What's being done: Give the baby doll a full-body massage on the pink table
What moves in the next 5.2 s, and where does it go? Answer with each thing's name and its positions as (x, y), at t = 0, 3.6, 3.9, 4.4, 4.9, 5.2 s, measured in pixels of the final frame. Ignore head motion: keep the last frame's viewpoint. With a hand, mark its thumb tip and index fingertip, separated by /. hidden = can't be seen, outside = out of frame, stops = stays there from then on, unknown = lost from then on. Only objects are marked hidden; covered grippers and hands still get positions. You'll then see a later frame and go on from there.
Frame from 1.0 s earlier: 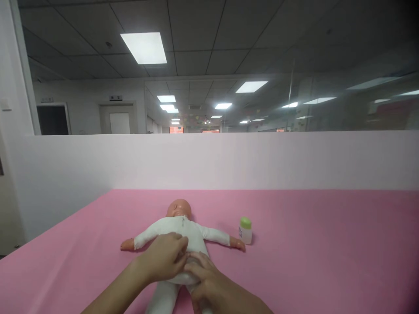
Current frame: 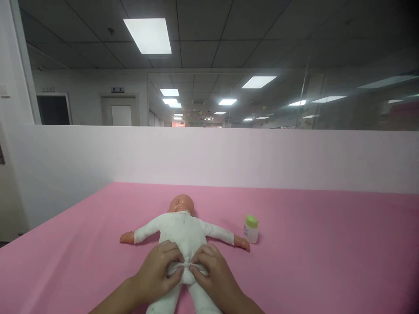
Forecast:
right hand: (192, 265)/(191, 269) (192, 227)/(187, 225) (193, 226)/(189, 224) (191, 223)/(189, 227) (193, 222)/(190, 219) (193, 222)/(189, 222)

